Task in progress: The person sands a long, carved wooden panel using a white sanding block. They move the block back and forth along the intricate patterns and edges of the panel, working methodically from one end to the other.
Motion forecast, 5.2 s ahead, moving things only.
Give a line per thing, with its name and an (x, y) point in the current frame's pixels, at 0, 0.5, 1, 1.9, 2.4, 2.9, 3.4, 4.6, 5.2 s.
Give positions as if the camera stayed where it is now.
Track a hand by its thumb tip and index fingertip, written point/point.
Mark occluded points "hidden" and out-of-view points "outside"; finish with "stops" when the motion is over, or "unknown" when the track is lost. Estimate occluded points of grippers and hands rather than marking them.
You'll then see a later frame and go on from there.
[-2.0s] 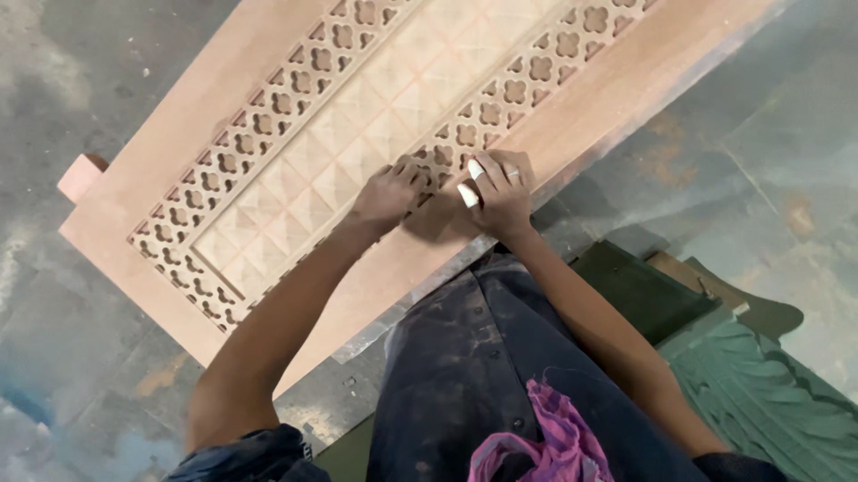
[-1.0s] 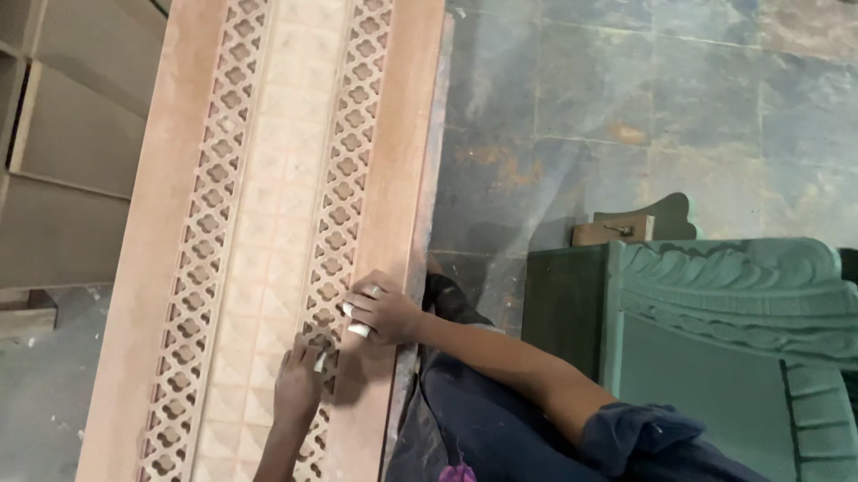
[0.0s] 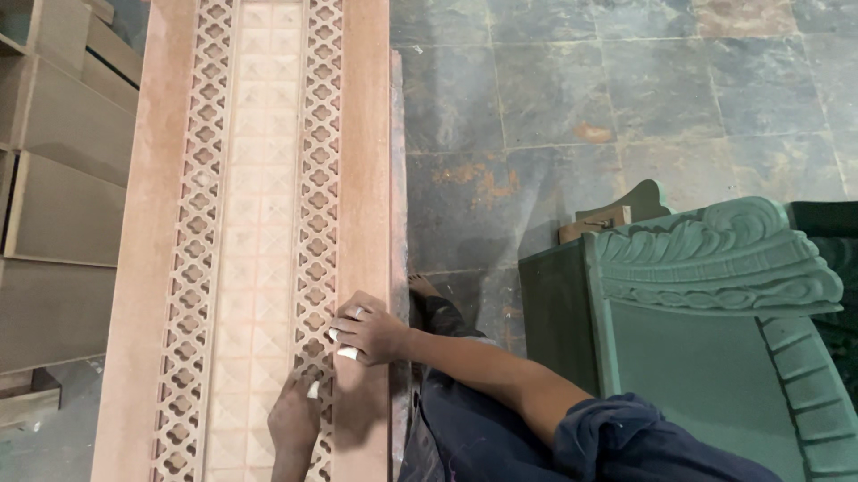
small piece of sandpaper: (310, 375) (308, 378) (308, 370) (308, 379) (310, 383) (316, 385) (291, 356) (305, 364) (307, 366)
left hand: (311, 398)/(314, 374) (313, 398)/(311, 383) (309, 399)/(306, 380) (313, 402)/(318, 385) (315, 401)/(318, 378) (307, 396)/(305, 380) (278, 378)/(295, 358) (296, 394)/(306, 384) (298, 393)/(310, 378)
right hand: (342, 353)/(331, 335) (330, 310)/(322, 311) (390, 196)/(363, 174) (353, 293)/(364, 258) stops

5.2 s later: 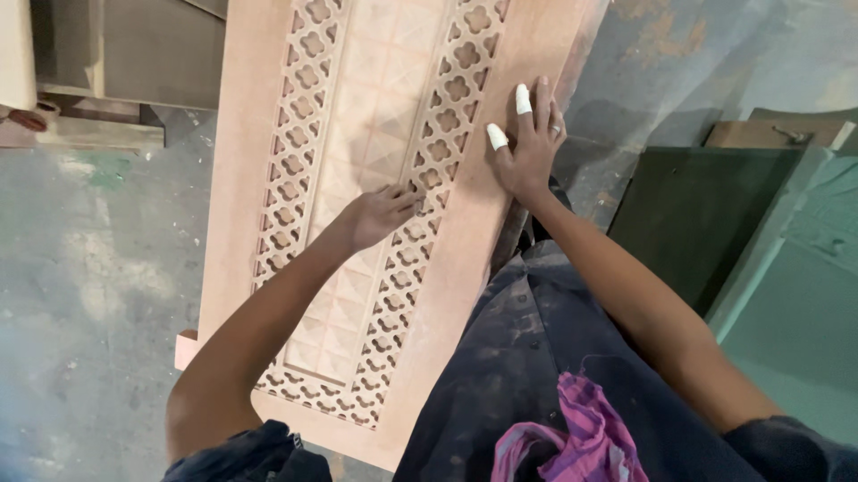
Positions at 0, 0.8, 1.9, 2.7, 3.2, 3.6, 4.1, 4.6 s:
small piece of sandpaper: (414, 191) (417, 202) (455, 208) (451, 183) (435, 160) (432, 166) (426, 169) (419, 166)
left hand: (400, 215)/(415, 205) (408, 229)/(417, 206) (446, 231)/(435, 218) (469, 204)/(457, 190) (460, 223)/(455, 211) (430, 227)/(429, 215) (430, 214)/(426, 203) (435, 214)/(430, 200)
right hand: (494, 130)/(524, 88) (496, 132)/(527, 92) (470, 200)/(457, 195) (462, 180)/(445, 190) (442, 161)/(445, 158) (444, 176)/(437, 170) (441, 181)/(440, 173) (438, 187)/(443, 182)

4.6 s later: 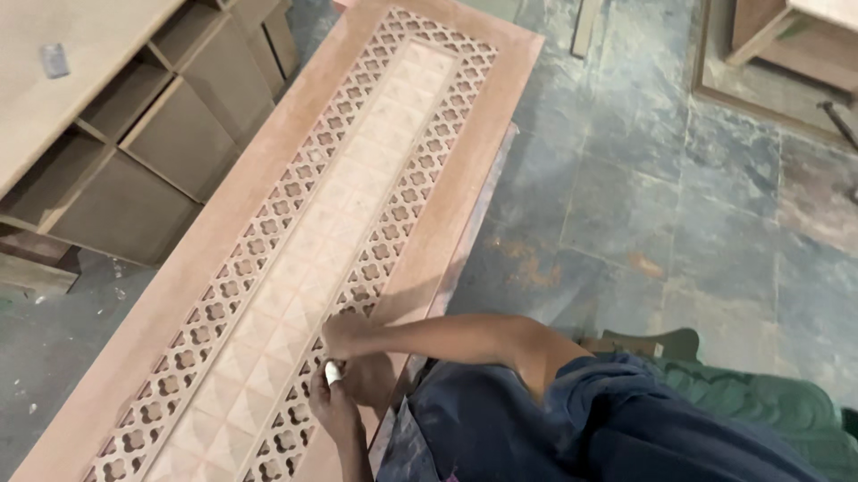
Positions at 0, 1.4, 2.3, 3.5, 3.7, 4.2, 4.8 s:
small piece of sandpaper: (328, 332) (338, 352) (338, 333) (343, 321) (349, 323) (373, 324) (352, 320)
left hand: (333, 374)/(332, 361) (328, 378)/(326, 367) (360, 362)/(339, 344) (350, 362)/(321, 361) (349, 362)/(321, 361) (344, 366)/(318, 366) (339, 373)/(316, 373)
right hand: (342, 353)/(347, 349) (343, 350)/(345, 346) (360, 323)/(351, 332) (359, 323)/(341, 331) (366, 316)/(348, 327) (379, 331)/(374, 334) (358, 315)/(355, 323)

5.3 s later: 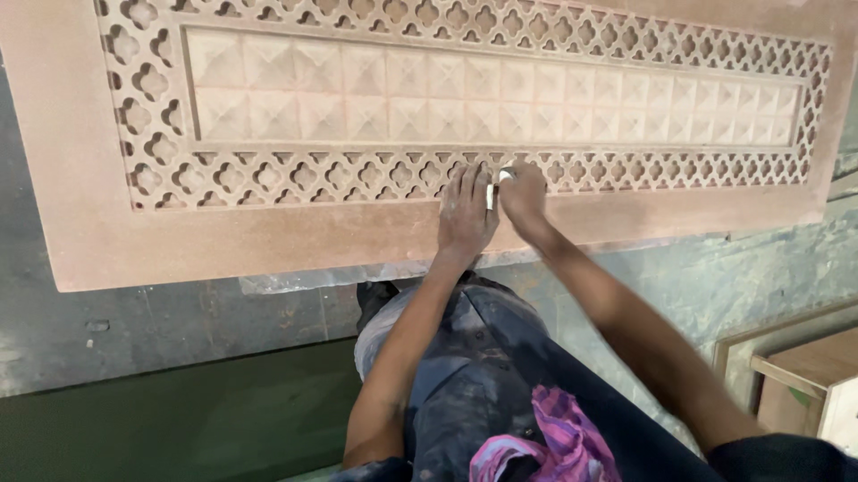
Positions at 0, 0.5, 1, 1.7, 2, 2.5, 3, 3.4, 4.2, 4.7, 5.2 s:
small piece of sandpaper: (507, 170) (511, 163) (520, 180) (507, 161) (495, 159) (533, 174) (530, 160) (531, 161) (534, 160) (531, 160) (545, 161)
left hand: (493, 194)/(485, 169) (491, 189)/(482, 168) (508, 205)/(501, 185) (503, 191)/(497, 160) (503, 189)/(500, 157) (511, 194)/(515, 173) (532, 192)/(529, 174) (533, 191)/(528, 172) (514, 192)/(510, 173) stops
right hand: (514, 176)/(506, 170) (531, 177)/(513, 169) (515, 194)/(510, 189) (499, 173)/(495, 177) (491, 167)/(491, 168) (513, 206)/(532, 177) (513, 192)/(523, 165) (518, 192)/(526, 165) (522, 187)/(529, 166) (519, 187)/(527, 167) (530, 188)/(539, 169)

